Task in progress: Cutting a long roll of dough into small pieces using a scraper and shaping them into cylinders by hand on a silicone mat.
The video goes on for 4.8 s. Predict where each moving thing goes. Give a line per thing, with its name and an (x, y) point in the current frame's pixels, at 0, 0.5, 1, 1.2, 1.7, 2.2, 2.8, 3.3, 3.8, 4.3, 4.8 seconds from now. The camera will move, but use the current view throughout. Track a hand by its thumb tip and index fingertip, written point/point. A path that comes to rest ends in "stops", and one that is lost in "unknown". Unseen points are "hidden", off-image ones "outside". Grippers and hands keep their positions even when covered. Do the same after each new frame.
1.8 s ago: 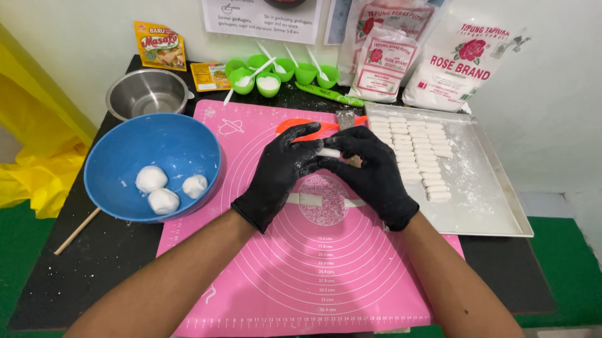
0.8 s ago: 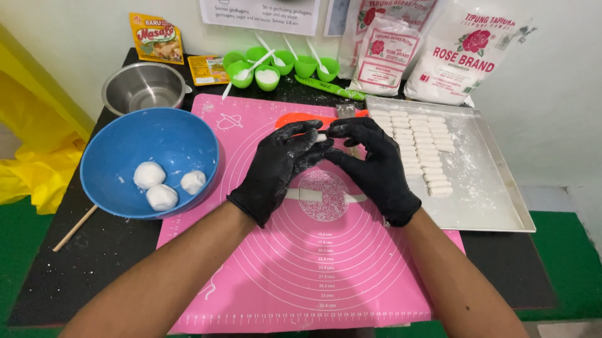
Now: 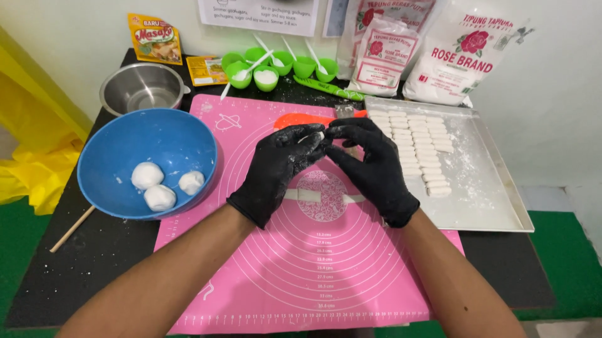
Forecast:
small white dough piece: (317, 136) (319, 137) (319, 150) (321, 150) (323, 151) (322, 142) (324, 142) (328, 147) stops
left hand: (322, 136)/(321, 127) (319, 134)/(319, 127) (304, 120)/(319, 122) (303, 119)/(322, 121) (301, 121)/(323, 122) (309, 140)/(314, 113) (315, 141)/(312, 109) (315, 142)/(313, 110) (315, 138)/(315, 116) (323, 143)/(314, 119) (314, 140)/(315, 115)
right hand: (324, 147)/(333, 130) (326, 148)/(332, 131) (318, 160)/(324, 136) (313, 162)/(322, 130) (311, 165)/(319, 132) (331, 143)/(337, 126) (325, 147)/(333, 122) (318, 157)/(325, 134) (319, 157)/(329, 126) (317, 160)/(326, 132) (320, 155)/(329, 130)

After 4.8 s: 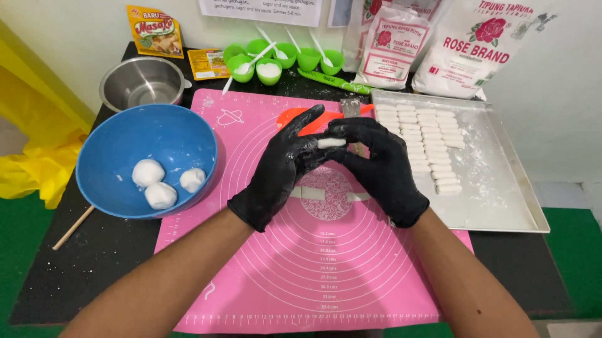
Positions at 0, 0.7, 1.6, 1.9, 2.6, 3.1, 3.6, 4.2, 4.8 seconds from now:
small white dough piece: (331, 143) (327, 134) (327, 140) (328, 143) (387, 107) (403, 153) (394, 158) (397, 158) (394, 162)
left hand: (318, 137)/(319, 110) (313, 133)/(315, 104) (311, 127)/(307, 102) (313, 128)/(310, 103) (313, 125)/(311, 106) (309, 130)/(309, 107) stops
right hand: (324, 152)/(334, 126) (333, 139)/(346, 120) (324, 152)/(331, 129) (323, 154)/(330, 131) (376, 119)/(388, 93) (394, 165)/(392, 153) (388, 168)/(387, 152) (392, 169)/(390, 155) (396, 170)/(399, 150)

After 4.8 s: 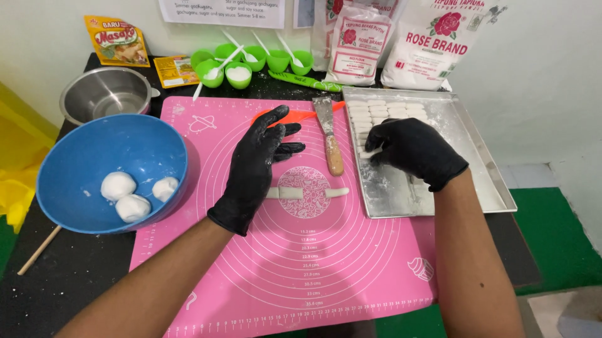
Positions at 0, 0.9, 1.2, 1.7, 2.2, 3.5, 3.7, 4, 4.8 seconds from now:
metal scraper with wooden handle: (330, 135) (330, 135) (330, 135) (330, 135) (334, 134) (320, 123) (315, 127) (316, 127) (300, 157)
small white dough piece: (291, 192) (291, 192) (291, 192) (291, 192) (291, 192) (291, 192) (291, 192) (291, 192) (300, 208)
left hand: (279, 125)/(281, 109) (281, 124)/(286, 110) (281, 127)/(286, 112) (282, 124)/(285, 111) (298, 152)/(297, 142) (287, 172)/(298, 157) (292, 166)/(302, 154) (291, 167)/(302, 152) (288, 163)/(297, 158)
right hand: (372, 161)/(373, 142) (374, 162)/(376, 147) (371, 159)/(375, 146) (342, 169)/(342, 158) (334, 157)/(325, 146) (303, 146)/(313, 134) (298, 153)/(310, 148) (298, 151)/(310, 144) (287, 184)/(294, 176)

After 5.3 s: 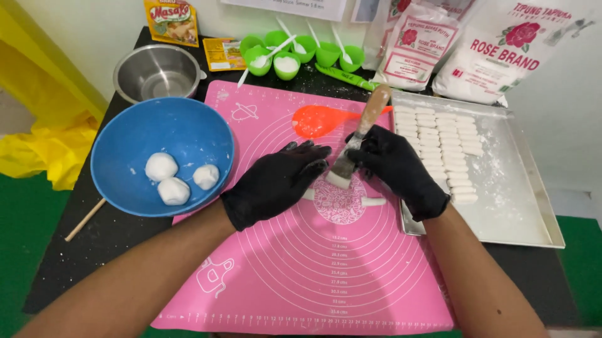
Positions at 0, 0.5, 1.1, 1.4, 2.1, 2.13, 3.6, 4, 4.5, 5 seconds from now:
metal scraper with wooden handle: (360, 133) (377, 129) (373, 157) (373, 166) (379, 172) (380, 173) (383, 175) (382, 178) (393, 176) (402, 161)
small white dough piece: (339, 179) (345, 179) (324, 147) (317, 148) (320, 164) (319, 165) (317, 153) (315, 153) (322, 157) (315, 152)
left hand: (321, 166)/(332, 151) (324, 153)/(336, 134) (322, 144)/(323, 125) (328, 156)/(323, 127) (321, 140)/(325, 132) (320, 141)/(324, 133) (327, 158)/(327, 132) (320, 153)/(325, 132) (330, 172)/(329, 133) (327, 167)/(322, 127)
right hand: (339, 159)/(351, 151) (358, 151)/(364, 142) (344, 158)/(359, 141) (338, 167)/(347, 149) (330, 170)/(346, 153) (330, 170)/(346, 153) (348, 166)/(356, 152) (350, 168)/(358, 153) (347, 166)/(355, 153) (365, 151)/(374, 142)

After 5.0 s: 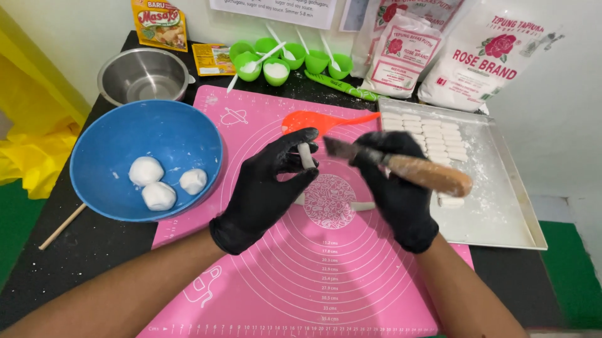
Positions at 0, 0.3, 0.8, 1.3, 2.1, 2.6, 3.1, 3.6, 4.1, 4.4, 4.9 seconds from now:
metal scraper with wooden handle: (393, 163) (391, 144) (361, 144) (360, 138) stops
small white dough piece: (306, 156) (301, 152) (304, 154) (301, 155) (321, 181) (320, 170) (319, 160) (319, 161) (327, 167) (328, 167) (328, 172)
left hand: (318, 172)/(313, 131) (305, 152)/(303, 127) (303, 151)/(306, 134) (302, 149)/(306, 135) (318, 175)/(320, 135) (316, 163)/(316, 134) (326, 165)/(322, 140) (318, 167)/(313, 133) (316, 166)/(317, 137) (320, 164)/(323, 136) (318, 167)/(322, 141)
right hand: (355, 156)/(364, 147) (361, 133)/(367, 122) (351, 140)/(345, 120) (345, 153)/(349, 135) (311, 209)/(316, 159) (311, 185)/(316, 150) (322, 172)/(335, 144) (317, 175)/(324, 151) (314, 180)/(323, 153) (320, 176)/(325, 155) (316, 180)/(322, 159)

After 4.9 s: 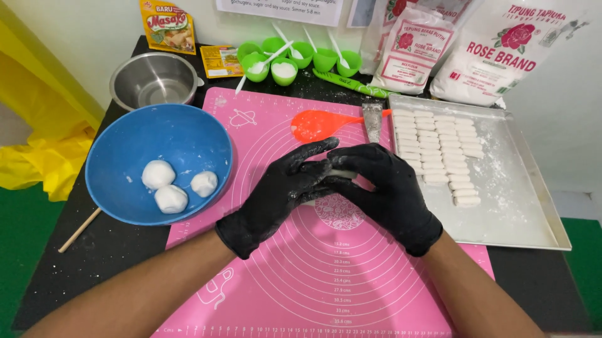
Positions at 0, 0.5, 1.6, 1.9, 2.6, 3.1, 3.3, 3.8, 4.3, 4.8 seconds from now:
small white dough piece: (340, 173) (327, 160) (334, 164) (334, 164) (335, 160) (338, 168) (333, 173) (328, 160) (322, 162) (328, 168)
left hand: (329, 169)/(334, 142) (314, 153)/(319, 130) (320, 161)/(318, 134) (322, 162)/(321, 136) (317, 155)/(324, 133) (323, 160)/(325, 135) (333, 173)/(331, 143) (321, 156)/(325, 141) (330, 172)/(327, 138) (332, 183)/(329, 136)
right hand: (328, 181)/(334, 160) (334, 173)/(341, 150) (337, 171)/(344, 151) (334, 174)/(337, 152) (333, 171)/(340, 150) (329, 176)/(338, 154) (324, 180)/(330, 158) (334, 170)/(344, 151) (335, 171)/(343, 152) (332, 177)/(333, 153)

